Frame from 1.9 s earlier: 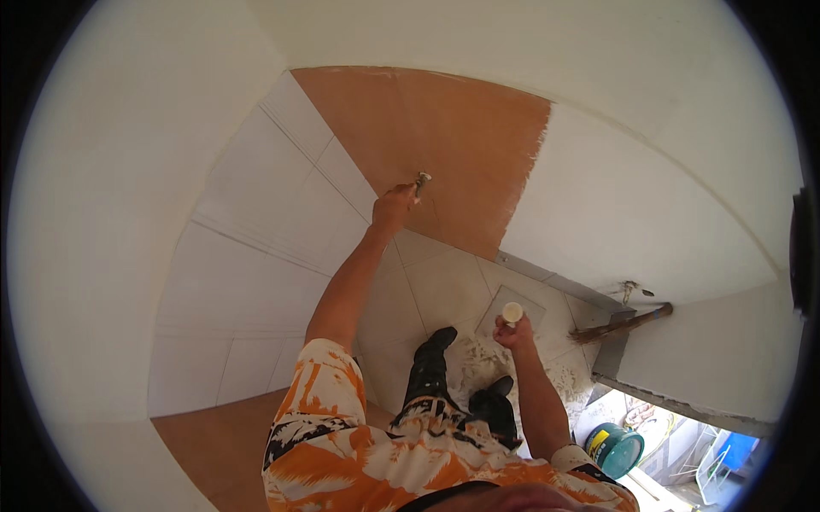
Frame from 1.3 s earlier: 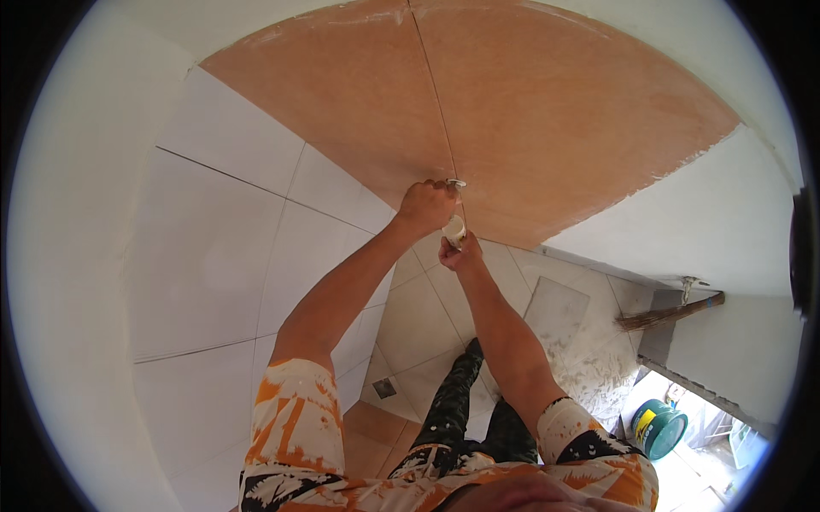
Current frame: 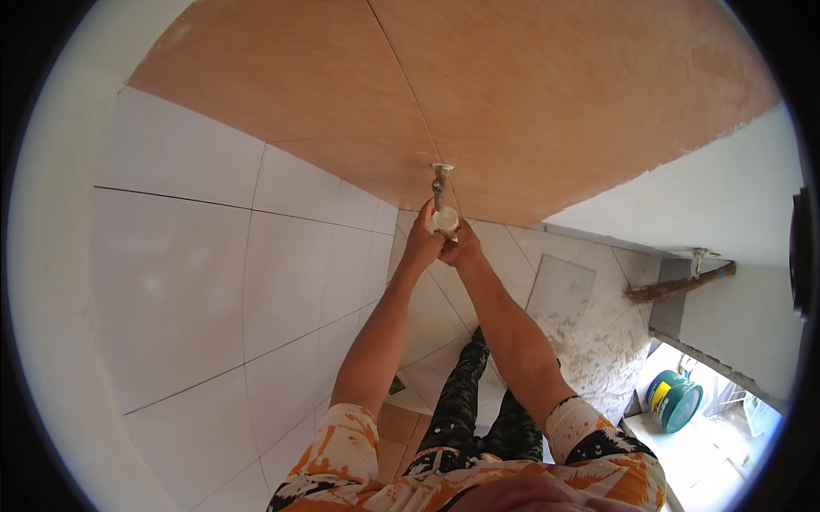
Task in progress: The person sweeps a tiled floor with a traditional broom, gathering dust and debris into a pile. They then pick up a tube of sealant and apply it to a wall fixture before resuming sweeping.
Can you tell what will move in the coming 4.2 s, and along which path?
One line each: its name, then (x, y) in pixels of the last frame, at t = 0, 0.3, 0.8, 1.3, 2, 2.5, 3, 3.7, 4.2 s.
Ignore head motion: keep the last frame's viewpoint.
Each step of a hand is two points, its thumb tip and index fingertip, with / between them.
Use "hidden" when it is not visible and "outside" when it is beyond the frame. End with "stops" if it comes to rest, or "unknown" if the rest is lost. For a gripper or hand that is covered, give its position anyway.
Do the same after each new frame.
left hand: (440, 227)/(438, 204) (452, 226)/(440, 205) (449, 224)/(441, 218) (446, 219)/(439, 208) (451, 226)/(438, 211) (449, 225)/(436, 210) (457, 224)/(441, 206) (465, 220)/(444, 199) (462, 220)/(444, 198)
right hand: (457, 216)/(444, 219) (454, 214)/(451, 217) (435, 214)/(436, 206) (436, 220)/(440, 204) (510, 267)/(513, 258) (587, 325)/(590, 317) (546, 307)/(548, 299) (445, 186)/(449, 179) (456, 187)/(452, 183)

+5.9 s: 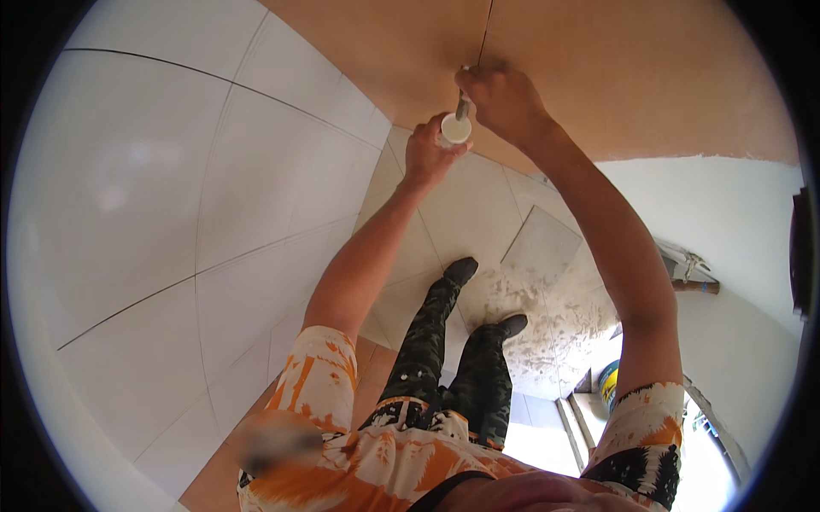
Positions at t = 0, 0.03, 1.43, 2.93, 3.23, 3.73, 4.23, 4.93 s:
metal faucet handle: (465, 87) (465, 87) (463, 88) (456, 88) (453, 88) hidden hidden (454, 65)
right hand: (479, 94)/(474, 86) (480, 92)/(473, 83) (478, 89)/(473, 83) (487, 105)/(487, 96) (474, 93)/(482, 89) (472, 100)/(480, 93) (465, 99)/(478, 92) (486, 121)/(496, 123)

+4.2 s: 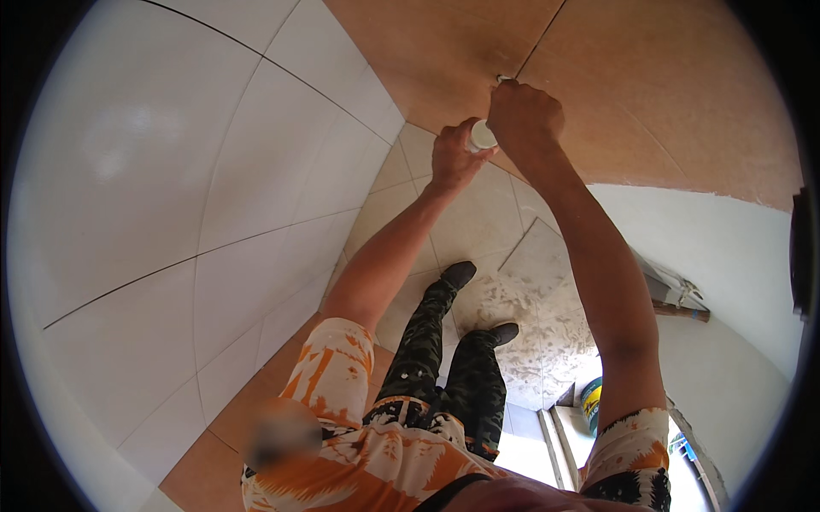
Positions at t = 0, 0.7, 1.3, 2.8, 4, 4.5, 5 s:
white and yellow sealant tube: (482, 136) (479, 136) (512, 160) (620, 271) (587, 247) (556, 235) (560, 246)
brown stick broom: (669, 310) (669, 310) (669, 310) (614, 343) (602, 322) (606, 322) (585, 321)
left hand: (493, 150)/(479, 121) (493, 149)/(477, 119) (516, 171)/(512, 146) (617, 281)/(624, 266) (587, 249)/(590, 234) (552, 242)/(557, 221) (556, 252)/(561, 231)
right hand: (500, 110)/(512, 105) (516, 134)/(524, 137) (600, 343)/(595, 342) (587, 341)/(586, 342) (567, 328)/(578, 331) (572, 335)/(583, 333) (546, 336)/(558, 333)

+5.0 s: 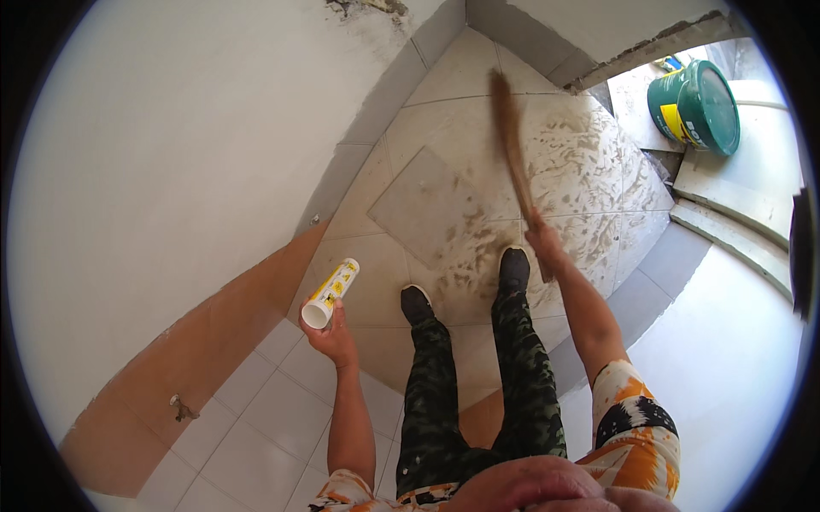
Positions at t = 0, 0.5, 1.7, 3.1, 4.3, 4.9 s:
white and yellow sealant tube: (332, 292) (367, 293) (307, 350) (279, 391) (286, 389) (291, 372)
brown stick broom: (518, 173) (526, 119) (402, 277) (389, 324) (414, 278) (454, 305)
left hand: (337, 302)/(309, 298) (375, 305)/(344, 300) (320, 364)/(287, 363) (293, 404)/(262, 405) (298, 403)/(270, 402) (305, 388)/(271, 386)
right hand: (530, 231)/(537, 204) (526, 151)/(536, 124) (414, 304)/(418, 268) (406, 347)/(397, 318) (458, 325)/(442, 294) (498, 338)/(477, 312)

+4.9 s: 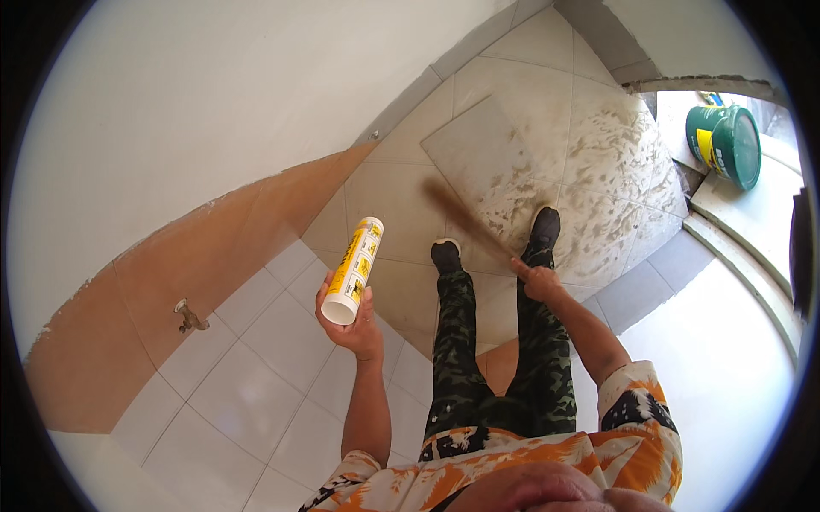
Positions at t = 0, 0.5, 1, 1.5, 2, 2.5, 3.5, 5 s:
white and yellow sealant tube: (354, 269) (390, 239) (430, 205) (499, 202) (519, 196) (513, 193) (523, 111) (530, 114)
brown stick broom: (493, 244) (512, 210) (533, 181) (559, 178) (583, 162) (575, 135) (586, 168) (604, 164)
left hand: (366, 289)/(325, 283) (401, 261)/(359, 249) (432, 232)/(395, 203) (499, 229)/(468, 191) (516, 232)/(485, 187) (512, 227)/(481, 185) (528, 125)/(524, 97) (531, 128)/(533, 101)
right hand: (530, 284)/(516, 255) (533, 270)/(539, 233) (506, 223)/(532, 209) (525, 201)/(541, 200) (553, 178)/(564, 182) (546, 161)/(555, 163) (551, 194)/(569, 194) (577, 174)/(587, 181)

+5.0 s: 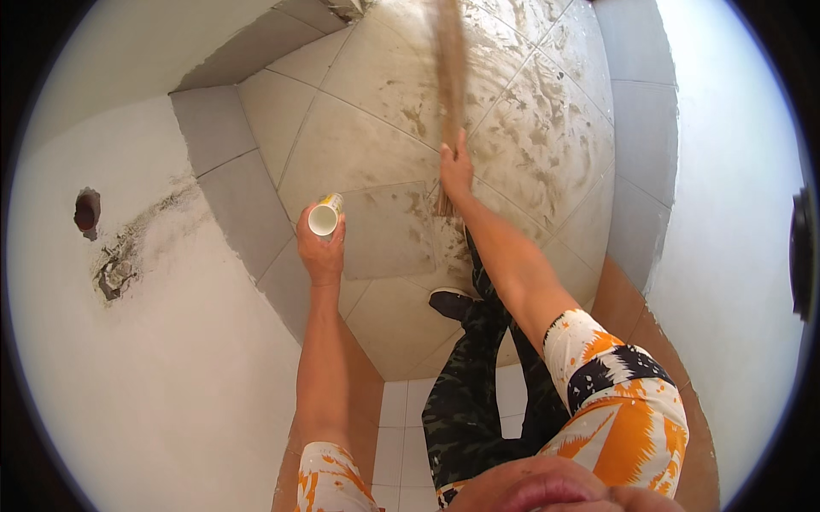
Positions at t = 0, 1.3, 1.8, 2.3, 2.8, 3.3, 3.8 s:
white and yellow sealant tube: (325, 215) (293, 104) (412, 52) (454, 76) (453, 57) (446, 42) (446, 29)
brown stick broom: (451, 96) (505, 103) (502, 79) (527, 121) (517, 78) (528, 239) (487, 143)
left hand: (343, 217)/(312, 205) (323, 125)/(270, 77) (425, 74)/(404, 32) (457, 101)/(438, 57) (455, 81)/(425, 40) (451, 65)/(416, 27) (446, 47)/(414, 11)
right hand: (444, 144)/(464, 127) (476, 137)/(499, 142) (468, 118)/(492, 121) (470, 157)/(496, 164) (484, 100)/(513, 110) (491, 225)/(492, 241) (442, 180)/(458, 189)

